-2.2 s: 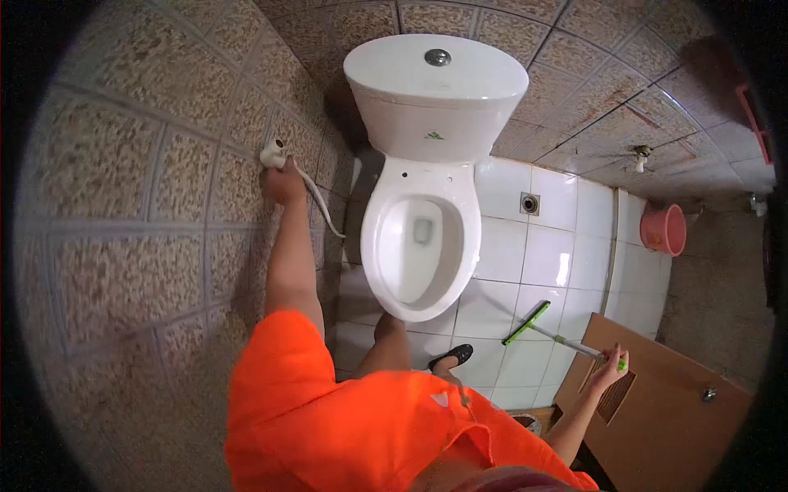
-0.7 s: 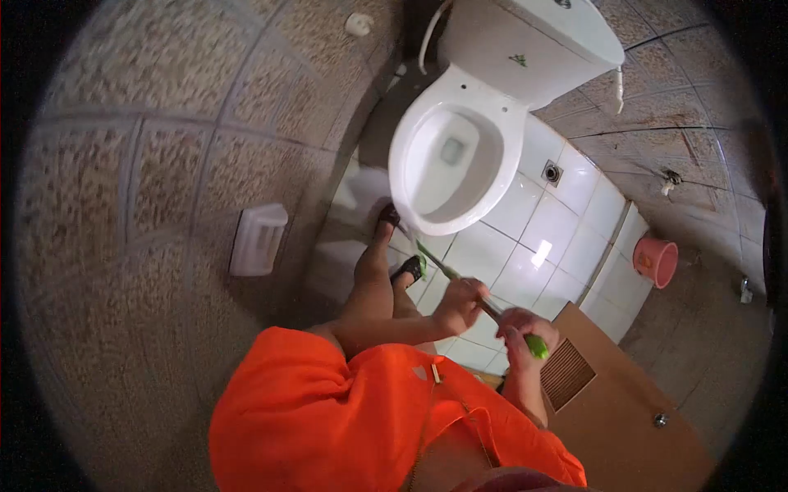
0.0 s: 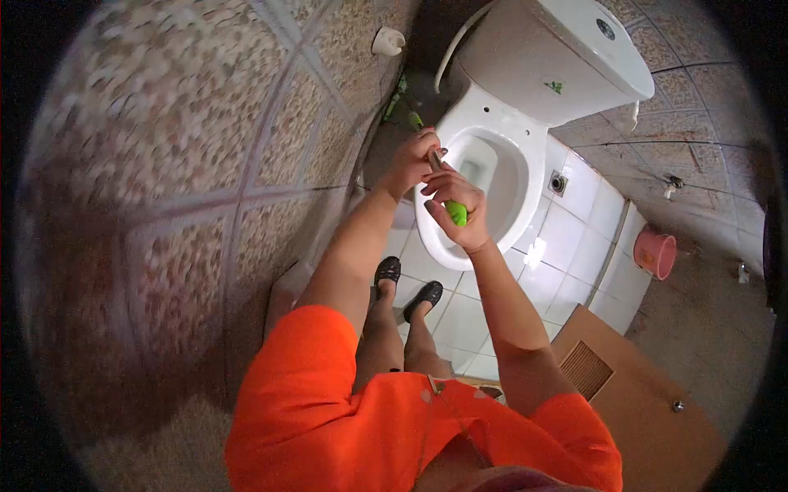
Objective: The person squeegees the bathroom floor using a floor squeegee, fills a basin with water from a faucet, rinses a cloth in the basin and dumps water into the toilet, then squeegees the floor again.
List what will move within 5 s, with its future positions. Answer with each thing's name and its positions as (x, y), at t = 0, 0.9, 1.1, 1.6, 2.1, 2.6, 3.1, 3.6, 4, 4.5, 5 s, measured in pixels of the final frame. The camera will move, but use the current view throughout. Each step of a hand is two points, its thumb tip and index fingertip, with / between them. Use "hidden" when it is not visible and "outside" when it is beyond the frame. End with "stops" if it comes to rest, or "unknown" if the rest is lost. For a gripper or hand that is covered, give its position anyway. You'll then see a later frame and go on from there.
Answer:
green floor squeegee: (425, 139) (415, 204) (414, 122) (418, 139) (411, 240) (427, 273) (502, 308) (547, 329) (496, 316) (495, 342) (529, 356)
left hand: (448, 158)/(439, 149) (449, 214)/(430, 215) (444, 131)/(428, 135) (444, 164)/(428, 155) (450, 259)/(431, 256) (464, 292)/(447, 290) (489, 298)/(487, 296) (539, 319)/(537, 319) (489, 311)/(489, 306) (492, 333)/(491, 329) (544, 353)/(542, 348)
right hand: (432, 205)/(437, 205) (424, 275)/(429, 283) (410, 173)/(417, 177) (416, 196)/(413, 207) (446, 336)/(454, 346) (484, 370)/(490, 376) (546, 347)/(549, 349) (588, 376)/(592, 372) (552, 357)/(554, 356) (554, 367)/(553, 368) (595, 391)/(594, 391)

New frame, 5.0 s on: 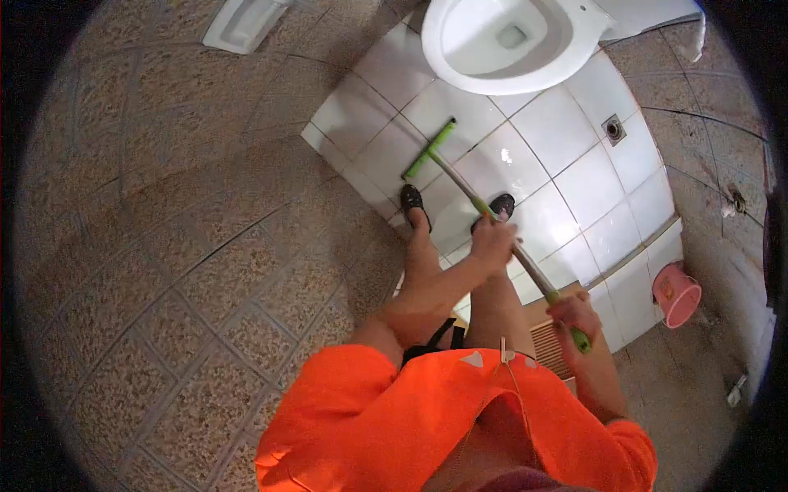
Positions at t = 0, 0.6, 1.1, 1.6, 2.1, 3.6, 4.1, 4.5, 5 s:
green floor squeegee: (483, 208) (390, 182) (598, 203) (607, 188) (511, 218) (674, 156) (709, 145) (700, 166) (692, 211)
left hand: (509, 240)/(509, 232) (391, 200)/(393, 188) (580, 219)/(578, 215) (607, 205)/(603, 201) (484, 223)/(484, 214) (638, 156)/(636, 153) (681, 151)/(680, 147) (673, 183)/(667, 176) (658, 228)/(654, 219)
right hand: (555, 324)/(555, 321) (426, 271)/(431, 265) (668, 317)/(676, 311) (685, 279)/(673, 278) (568, 270)/(570, 264) (698, 236)/(695, 238) (731, 214)/(729, 218) (719, 259)/(715, 259) (698, 308)/(691, 309)

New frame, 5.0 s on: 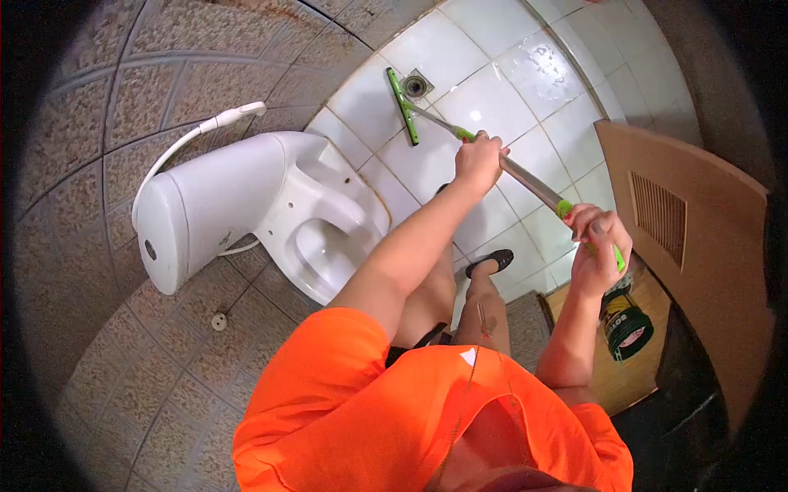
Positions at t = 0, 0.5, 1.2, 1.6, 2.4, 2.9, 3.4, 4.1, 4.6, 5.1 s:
green floor squeegee: (464, 135) (444, 125) (508, 318) (474, 279) (536, 353) (495, 282) (480, 244) (539, 339) (509, 271) (487, 232)
left hand: (506, 151)/(495, 154) (437, 137)/(441, 134) (507, 329)/(510, 326) (471, 290)/(469, 287) (535, 374)/(535, 369) (491, 290)/(492, 282) (472, 242)/(471, 237) (534, 358)/(537, 354) (504, 281)/(509, 275) (474, 226)/(478, 220)
right hand: (597, 231)/(594, 242) (499, 212)/(501, 210) (540, 422)/(535, 414) (496, 374)/(498, 369) (546, 440)/(546, 434) (526, 369)/(524, 363) (508, 329)/(508, 322) (549, 422)/(549, 417) (542, 358)/(539, 353) (524, 322)/(522, 320)

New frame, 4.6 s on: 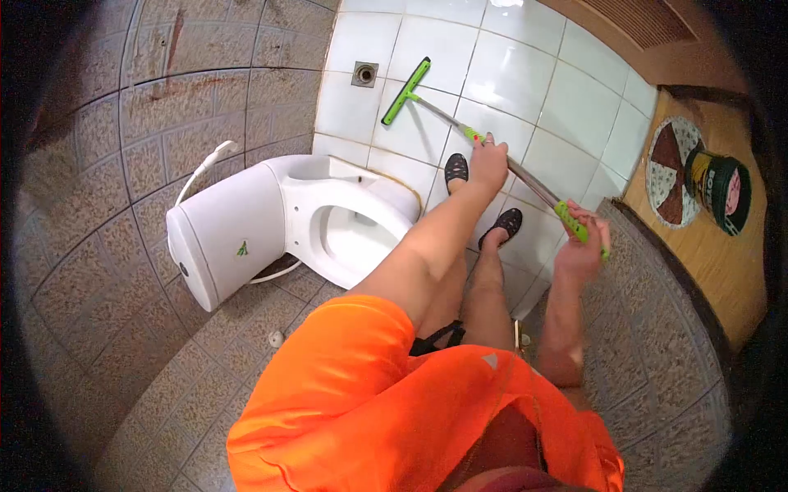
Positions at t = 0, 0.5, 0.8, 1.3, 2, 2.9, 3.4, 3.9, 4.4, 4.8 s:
green floor squeegee: (470, 134) (406, 107) (473, 132) (637, 185) (327, 29) (263, 58) outside (296, 28) (294, 53) (290, 61)
left hand: (499, 161)/(501, 152) (427, 125)/(430, 119) (487, 151)/(490, 145) (633, 200)/(632, 196) (344, 72)/(343, 70) (296, 88)/(294, 85) outside (332, 49)/(323, 44) (334, 78)/(325, 73) (331, 90)/(322, 81)
right hand: (589, 220)/(582, 217) (501, 165)/(496, 163) (561, 237)/(566, 225) (630, 240)/(634, 247) (204, 132)/(218, 125) (182, 179)/(182, 162) (263, 21)/(265, 10) (278, 130)/(274, 117) (271, 167)/(273, 148) (260, 179)/(264, 160)

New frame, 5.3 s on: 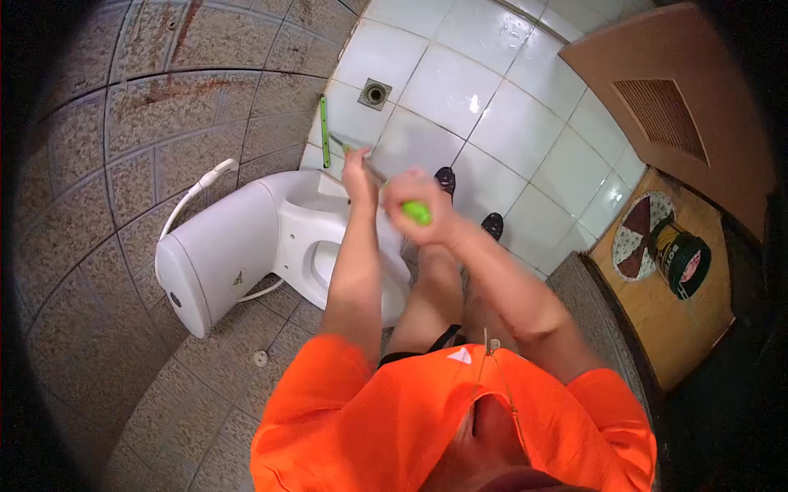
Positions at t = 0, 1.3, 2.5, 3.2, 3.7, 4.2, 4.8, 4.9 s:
green floor squeegee: (359, 157) (431, 139) (524, 228) (513, 221) (476, 185) (601, 214) (484, 152) (483, 134)
left hand: (364, 161)/(369, 151) (442, 163)/(442, 160) (541, 265)/(539, 255) (530, 245)/(528, 241) (490, 201)/(489, 198) (617, 243)/(619, 236) (511, 168)/(512, 161) (508, 152)/(511, 145)
right hand: (394, 214)/(402, 213) (502, 228)/(500, 226) (601, 334)/(596, 323) (594, 317)/(586, 318) (570, 270)/(562, 268) (678, 324)/(670, 325) (614, 236)/(605, 246) (615, 232)/(605, 239)

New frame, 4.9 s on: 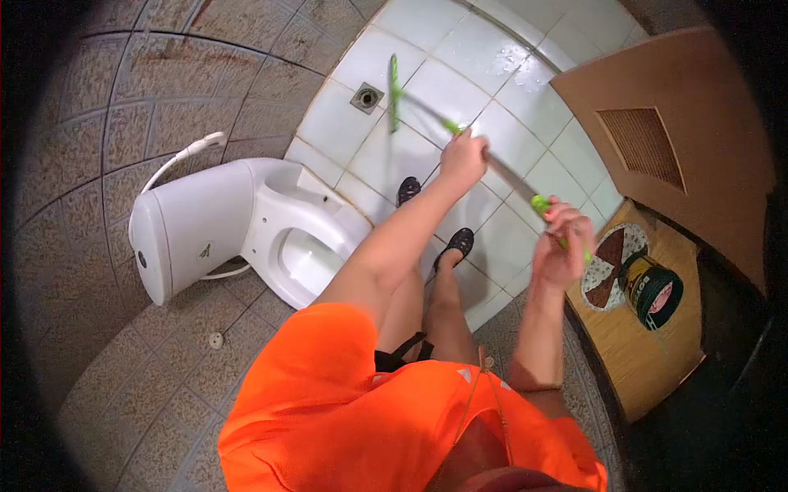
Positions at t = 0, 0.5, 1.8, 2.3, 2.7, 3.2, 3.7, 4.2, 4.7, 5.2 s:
green floor squeegee: (456, 129) (392, 95) (352, 83) (370, 123) (340, 115) (387, 138) (409, 189) (502, 259) (457, 200) (343, 107)
left hand: (481, 155)/(484, 149) (418, 125)/(414, 118) (389, 110)/(382, 103) (406, 150)/(400, 144) (350, 128)/(357, 123) (407, 164)/(409, 159) (421, 183)/(423, 182) (519, 279)/(522, 274) (464, 219)/(466, 212) (328, 88)/(318, 88)
right hand: (575, 223)/(565, 229) (373, 225)/(374, 220) (355, 193)/(359, 189) (398, 257)/(401, 253) (365, 180)/(371, 175) (430, 231)/(437, 231) (469, 250)/(476, 257) (597, 365)/(584, 359) (529, 298)/(533, 286) (579, 311)/(583, 304)

